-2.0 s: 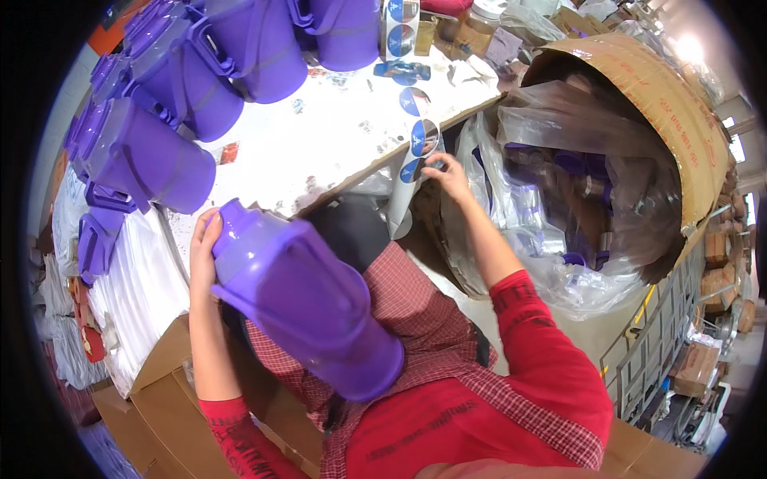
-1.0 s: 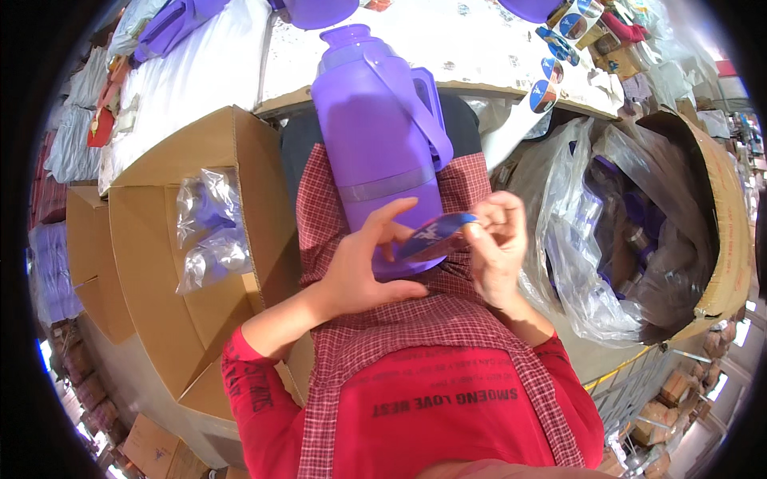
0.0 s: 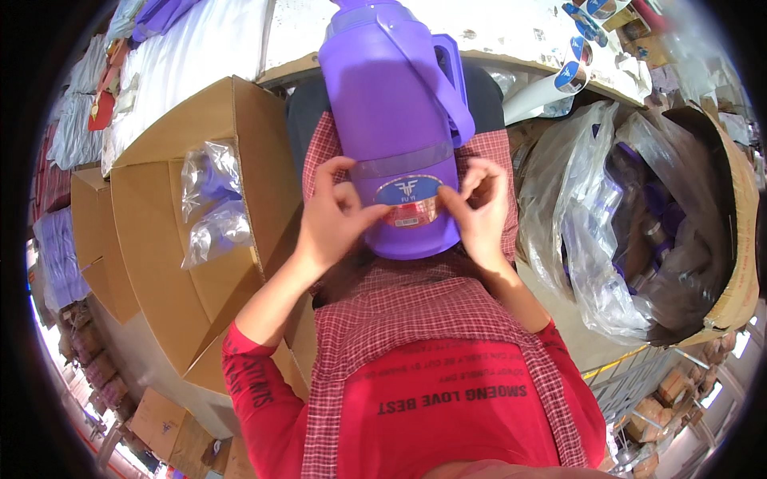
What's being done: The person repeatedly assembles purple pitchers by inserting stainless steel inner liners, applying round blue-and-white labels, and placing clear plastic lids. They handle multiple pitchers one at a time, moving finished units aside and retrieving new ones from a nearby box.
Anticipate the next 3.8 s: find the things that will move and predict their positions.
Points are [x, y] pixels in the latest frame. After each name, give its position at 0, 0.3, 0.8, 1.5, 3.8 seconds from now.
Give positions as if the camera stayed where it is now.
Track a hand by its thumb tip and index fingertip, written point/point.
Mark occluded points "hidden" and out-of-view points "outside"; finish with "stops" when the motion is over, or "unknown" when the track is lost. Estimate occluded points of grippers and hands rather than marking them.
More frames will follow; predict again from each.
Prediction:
purple pitcher: [393, 126] [376, 124] [376, 136] [415, 125] [410, 134]
steel cup lid with purple rim: hidden hidden hidden outside [407, 21]
left hand: [369, 212]/[342, 168] outside [336, 10]/[346, 11] outside [309, 21]/[322, 26]
right hand: [448, 185]/[474, 158] [431, 231]/[441, 157] [667, 194]/[674, 192] outside [501, 25]/[486, 33]

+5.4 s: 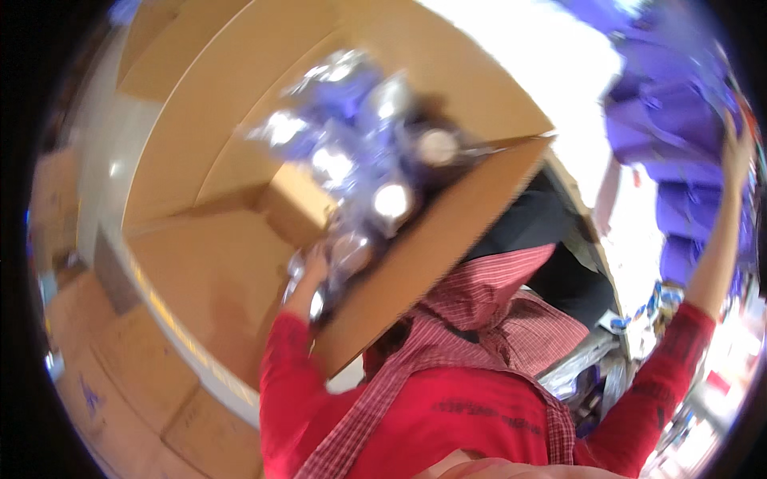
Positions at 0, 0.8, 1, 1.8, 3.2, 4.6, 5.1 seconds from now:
purple pitcher: hidden [579, 304] [565, 280] [579, 304] [574, 302] [593, 320] [615, 318]
oval blue and red label: hidden hidden [605, 299] [510, 356] [514, 325] hidden hidden
steel cup lid with purple rim: hidden hidden hidden hidden hidden [688, 307] [670, 273]
strip of oval labels: [633, 323] [633, 323] [611, 305] [622, 320] stops
left hand: [331, 264]/[323, 249] [654, 236]/[637, 221] [637, 210]/[621, 190] [529, 357]/[549, 317] [617, 197]/[615, 161] [670, 234]/[656, 217] [653, 257]/[652, 213]

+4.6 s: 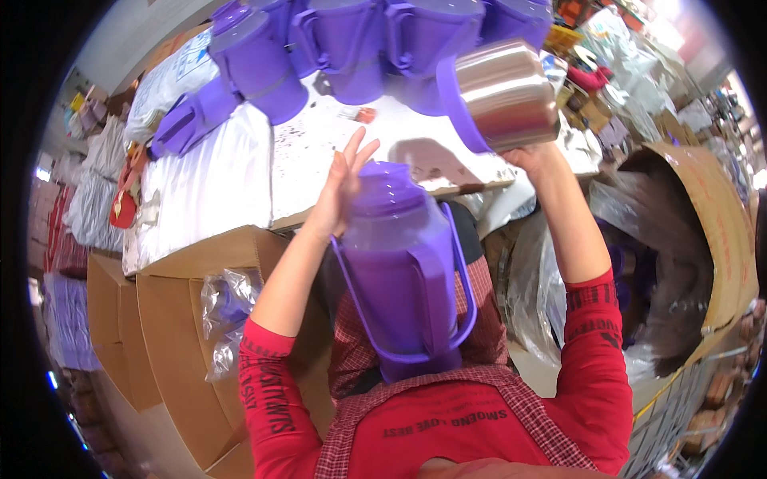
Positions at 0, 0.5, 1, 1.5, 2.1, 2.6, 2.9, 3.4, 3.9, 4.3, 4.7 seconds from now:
purple pitcher: [401, 275] [387, 261] [390, 269] [395, 270] [395, 270] [390, 308] [256, 309] [303, 392] [276, 375] hidden hidden
purple pitcher: [348, 50] [348, 50] [348, 50] [348, 50] [348, 50] [348, 50] [351, 49] [356, 47] [363, 45] [384, 270] [387, 269]
steel cup lid with purple rim: [499, 98] [367, 163] [365, 175] [367, 170] [367, 170] [220, 296] [170, 355] hidden hidden hidden hidden
clear plastic bag: hidden hidden hidden [267, 180] [357, 182] [386, 275] [255, 305] [293, 400] [275, 378] hidden hidden
left hand: [337, 147]/[366, 131] [353, 179]/[346, 145] [349, 185]/[344, 150] [274, 152]/[283, 155] [322, 272]/[324, 270] [381, 240]/[401, 227] [239, 366]/[227, 347] [299, 372]/[296, 369] [287, 350]/[286, 344] [303, 182]/[326, 136] [349, 167]/[340, 162]
right hand: [495, 101]/[484, 109] [406, 141]/[377, 125] [389, 160]/[378, 143] [401, 129]/[389, 133] [449, 237]/[450, 243] [477, 357]/[467, 354] [476, 169]/[470, 164] [412, 185]/[410, 180] [375, 4]/outside [363, 170]/[350, 155] [524, 154]/[530, 141]

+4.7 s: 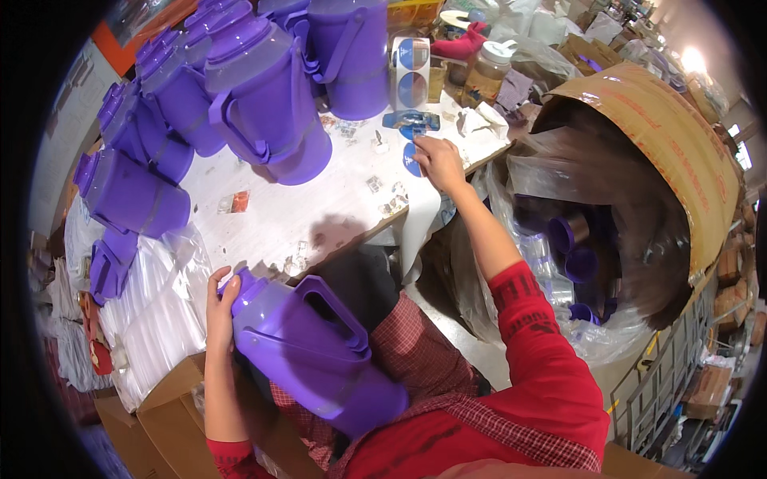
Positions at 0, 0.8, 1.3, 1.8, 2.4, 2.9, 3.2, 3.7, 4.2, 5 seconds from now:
purple pitcher: [314, 353] [313, 358] [313, 366] [313, 366] [315, 363] [325, 360] [318, 363] [323, 358] [320, 380] [324, 362]
oval blue and red label: [416, 159] [427, 193] [430, 178] [426, 356] [360, 402] [364, 396] [348, 411] hidden hidden hidden
strip of oval labels: [419, 198] [421, 220] [426, 205] stops
left hand: [233, 278]/[230, 269] [233, 265]/[225, 265] [233, 374]/[222, 355] [319, 432]/[304, 400] [342, 417]/[306, 392] [346, 413]/[308, 388] [267, 367]/[237, 347] [224, 290]/[232, 264] [203, 300]/[222, 265] [199, 264]/[201, 270]
right hand: [416, 163]/[419, 144] [428, 177]/[431, 170] [431, 163]/[433, 159] [431, 353]/[437, 324] [377, 396]/[382, 373] [378, 393]/[380, 368] [367, 431]/[340, 395] [589, 251]/[596, 238] [269, 286]/[244, 219] [247, 254]/[233, 230]

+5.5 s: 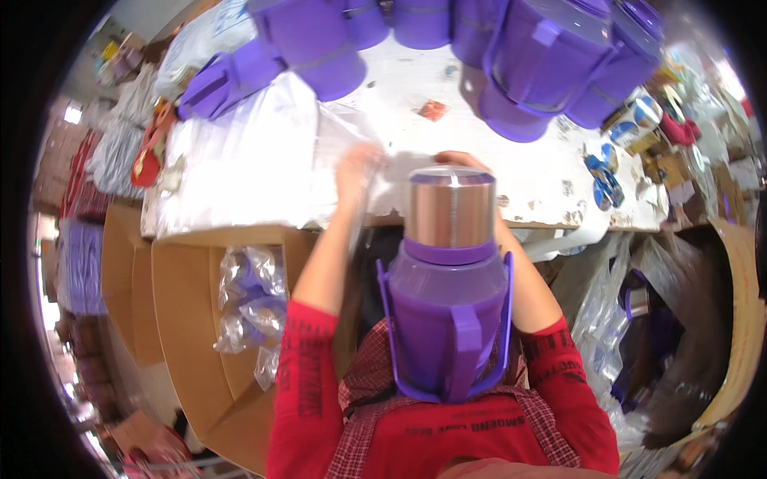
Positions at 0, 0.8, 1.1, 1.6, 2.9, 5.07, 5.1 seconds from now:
purple pitcher: [446, 317] [446, 317] [434, 341] [232, 402] hidden hidden hidden
purple pitcher: [542, 66] [542, 66] hidden hidden [544, 264] [437, 325] [437, 325]
steel cup lid with purple rim: [451, 213] [451, 213] [324, 380] [251, 467] hidden hidden hidden
clear plastic bag: [348, 162] [430, 274] [433, 308] [235, 406] hidden hidden hidden
strip of oval labels: [585, 234] [585, 234] [585, 234] [585, 234] [585, 234] [597, 256] [599, 260]
left hand: [360, 153]/[369, 154] [375, 380]/[376, 378] [446, 311]/[472, 310] [234, 407]/[222, 404] [315, 242]/[342, 159] [584, 309]/[586, 299] [585, 313]/[587, 303]
right hand: [447, 172]/[439, 165] [490, 408]/[488, 405] [503, 396]/[497, 393] [439, 232]/[432, 228] [626, 254]/[628, 236] [597, 317]/[607, 314] [597, 319]/[606, 317]

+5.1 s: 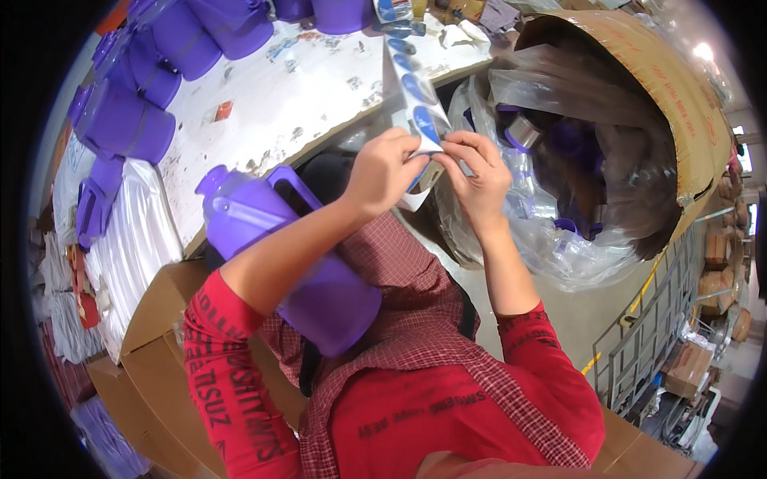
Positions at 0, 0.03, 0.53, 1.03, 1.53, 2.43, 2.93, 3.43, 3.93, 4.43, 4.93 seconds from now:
purple pitcher: [294, 263] [294, 263] [294, 263] [288, 262] [295, 258] [295, 252] [291, 246] [282, 257] [288, 240] [289, 248] [289, 248]
oval blue and red label: [427, 171] [426, 172] [417, 385] [327, 312] [328, 310] hidden hidden hidden hidden hidden hidden
steel cup lid with purple rim: [520, 132] [520, 132] [520, 132] [520, 132] [520, 132] [518, 133] [356, 90] [215, 176] [217, 168] stops
clear plastic bag: hidden hidden hidden hidden hidden hidden hidden hidden [161, 207] [195, 161] [265, 222]
left hand: [419, 160]/[417, 151] [421, 163]/[421, 154] [284, 307]/[279, 273] [314, 327]/[274, 298] [314, 323]/[275, 294] [208, 174]/[225, 164] [190, 179]/[207, 145] [204, 191]/[196, 164] [157, 192]/[157, 197] [222, 158]/[231, 152] [266, 329]/[272, 325]
right hand: [442, 159]/[448, 149] [444, 161]/[449, 152] [407, 345]/[414, 335] [343, 296]/[351, 295] [345, 295]/[355, 293] [514, 132]/[531, 117] [396, 80]/[379, 67] [217, 141]/[213, 142] [225, 144]/[223, 127] [244, 142]/[239, 152] [352, 238]/[349, 235]

